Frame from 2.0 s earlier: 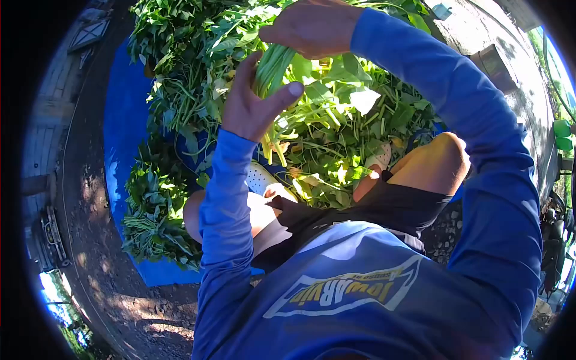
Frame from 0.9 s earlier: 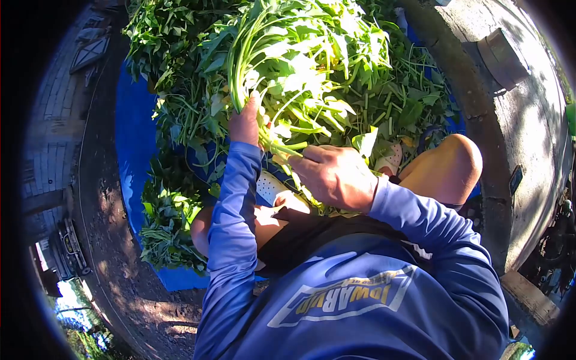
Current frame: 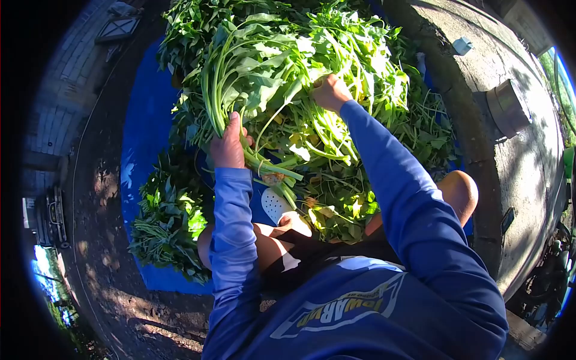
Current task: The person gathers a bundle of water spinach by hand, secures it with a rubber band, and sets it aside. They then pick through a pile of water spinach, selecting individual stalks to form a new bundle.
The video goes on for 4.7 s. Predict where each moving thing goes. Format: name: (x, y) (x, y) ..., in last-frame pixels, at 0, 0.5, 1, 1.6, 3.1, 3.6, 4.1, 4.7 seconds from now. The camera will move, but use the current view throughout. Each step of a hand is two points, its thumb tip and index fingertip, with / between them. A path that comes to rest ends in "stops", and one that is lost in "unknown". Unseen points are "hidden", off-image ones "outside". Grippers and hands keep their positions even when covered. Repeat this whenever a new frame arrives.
bundle of water spinach: (220, 94) (230, 94) (251, 89) (249, 105) (227, 95) (214, 100) (208, 100) (191, 98)
water spinach stalk: (315, 81) (347, 42) (291, 53) hidden hidden hidden hidden hidden
left hand: (233, 112)/(235, 116) (241, 113)/(244, 116) (268, 111)/(269, 115) (270, 119)/(267, 137) (241, 107)/(243, 125) (226, 105)/(233, 131) (217, 115)/(221, 144) (202, 106)/(207, 128)
right hand: (313, 92)/(314, 89) (348, 33)/(349, 33) (289, 56)/(299, 53) (302, 106)/(300, 100) (303, 184)/(297, 167) (296, 175)/(293, 174) (275, 181)/(271, 173) (318, 126)/(323, 119)

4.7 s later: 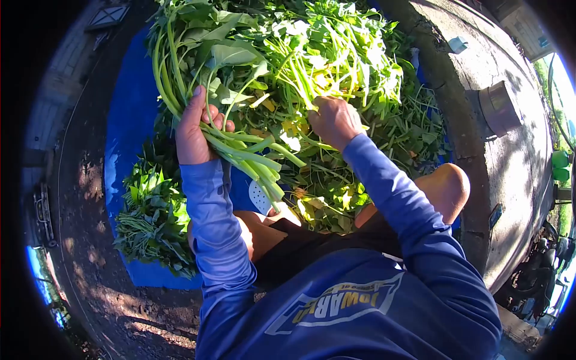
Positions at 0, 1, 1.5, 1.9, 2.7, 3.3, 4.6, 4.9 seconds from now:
bundle of water spinach: (184, 79) (221, 78) (258, 99) (227, 98) (203, 93) (224, 85) (251, 94) (253, 91)
water spinach stalk: (306, 90) (340, 8) (274, 103) hidden hidden hidden hidden hidden
water spinach stalk: hidden hidden hidden (331, 79) (309, 66) (346, 9) hidden hidden
left hand: (196, 88)/(200, 112) (253, 98)/(252, 109) (273, 119)/(286, 126) (248, 111)/(251, 125) (224, 102)/(231, 112) (247, 95)/(250, 108) (274, 107)/(266, 107) (265, 104)/(277, 108)
right hand: (314, 114)/(319, 107) (351, 49)/(355, 39) (285, 131)/(289, 132) (331, 95)/(330, 95) (316, 80)/(312, 71) (349, 36)/(352, 17) (278, 135)/(277, 128) (279, 138)/(274, 131)

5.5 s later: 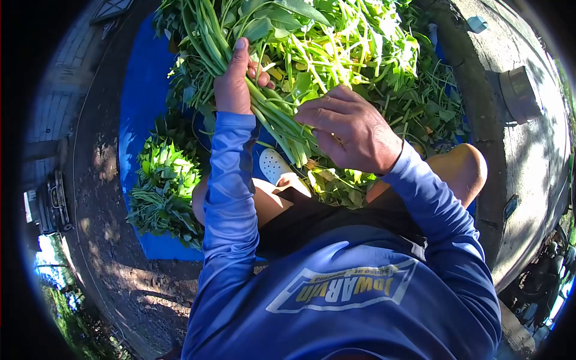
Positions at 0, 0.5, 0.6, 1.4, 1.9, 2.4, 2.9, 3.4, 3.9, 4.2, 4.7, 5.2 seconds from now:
bundle of water spinach: (220, 47) (206, 52) (211, 52) (239, 52) (221, 56) (186, 63) (176, 64) (185, 64) (188, 63) (206, 51) (247, 65) (258, 70)
water spinach stalk: hidden hidden hidden hidden hidden hidden (331, 61) (333, 55) (357, 31) (367, 12) outside hidden
left hand: (240, 41)/(247, 66) (217, 48)/(230, 68) (220, 47)/(234, 69) (264, 49)/(267, 58) (243, 49)/(249, 73) (198, 55)/(208, 79) (191, 62)/(202, 78) (204, 58)/(213, 72) (209, 58)/(218, 69) (229, 53)/(240, 65) (272, 76)/(278, 95) (279, 79)/(292, 93)
right hand: (325, 131)/(305, 116) (347, 120)/(346, 117) (335, 111)/(330, 105) (287, 114)/(288, 106) (301, 121)/(299, 112) (370, 139)/(367, 127) (317, 79)/(324, 77) (329, 77)/(333, 79) (367, 47)/(365, 50) (392, 40)/(378, 38) (395, 27)/(389, 24) (286, 108)/(284, 97)

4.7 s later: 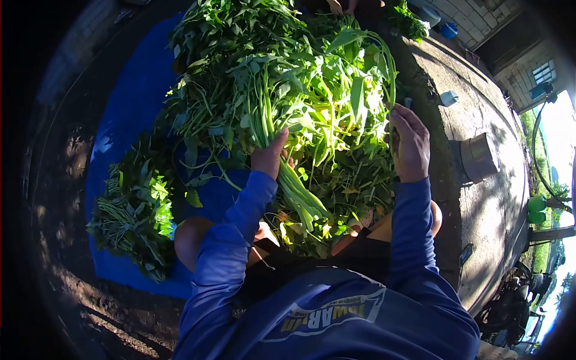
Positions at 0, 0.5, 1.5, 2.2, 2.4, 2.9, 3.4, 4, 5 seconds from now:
bundle of water spinach: (265, 115) (271, 122) (269, 119) (261, 119) (247, 110) (257, 106) (260, 112) (263, 121) (245, 107)
water spinach stalk: hidden hidden hidden hidden (341, 108) (363, 93) (382, 90) hidden hidden
left hand: (286, 132)/(284, 149) (289, 136)/(293, 150) (295, 146)/(291, 152) (281, 144)/(278, 152) (270, 127)/(271, 130) (280, 124)/(280, 129) (285, 133)/(282, 144) (280, 134)/(291, 145) (266, 114)/(266, 119)
right hand: (395, 115)/(390, 110) (291, 163)/(290, 153) (276, 105)/(284, 107) (325, 79)/(322, 80) (340, 117)/(339, 118) (368, 107)/(368, 97) (383, 119)/(384, 106) (291, 155)/(291, 144) (308, 175)/(299, 157)

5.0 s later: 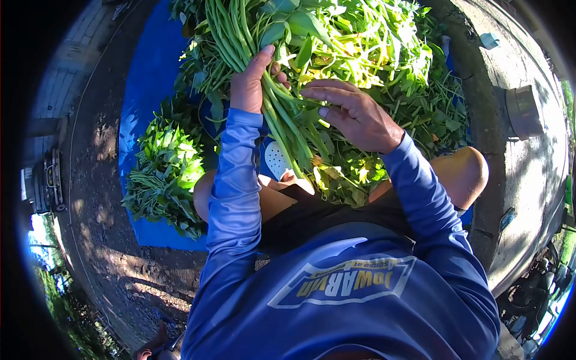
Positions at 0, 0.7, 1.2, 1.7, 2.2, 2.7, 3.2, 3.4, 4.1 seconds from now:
bundle of water spinach: (241, 47) (178, 54) (198, 46) (242, 44) (269, 44) (271, 36) (311, 35) (322, 40) (303, 45)
water spinach stalk: hidden (311, 51) (351, 30) (405, 10) (426, 19) (478, 42) (481, 50) (430, 39) (328, 49)
left hand: (267, 49)/(270, 54) (200, 52)/(202, 63) (231, 53)/(230, 64) (272, 62)/(265, 56) (295, 68)/(291, 65) (299, 56)/(292, 58) (337, 57)/(329, 63) (348, 61)/(341, 68) (326, 75)/(323, 68)
right hand: (324, 109)/(312, 90) (302, 83)/(305, 82) (347, 61)/(353, 55) (399, 43)/(398, 38) (429, 44)/(422, 41) (473, 74)/(478, 68) (468, 82)/(466, 78) (421, 77)/(421, 72) (341, 105)/(335, 101)

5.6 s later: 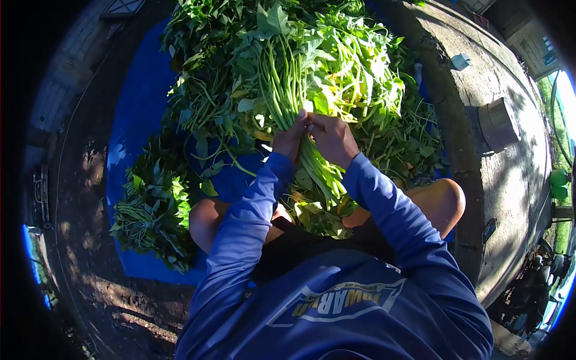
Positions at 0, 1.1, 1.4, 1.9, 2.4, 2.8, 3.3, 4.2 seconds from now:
bundle of water spinach: (286, 94) (221, 68) (169, 82) (153, 101) (155, 101) (160, 100) (180, 96) (269, 104)
water spinach stalk: hidden hidden hidden hidden (293, 76) (308, 79) (351, 45) (290, 107)
left hand: (305, 117)/(306, 122) (248, 82)/(247, 91) (195, 84)/(198, 98) (173, 97)/(183, 107) (173, 96)/(180, 107) (180, 95)/(188, 106) (208, 96)/(212, 103) (290, 115)/(293, 117)
right hand: (315, 125)/(311, 116) (333, 65)/(357, 64) (340, 62)/(357, 51) (295, 63)/(308, 43) (288, 87)/(296, 76) (311, 96)/(317, 89) (376, 57)/(369, 57) (313, 142)/(315, 138)

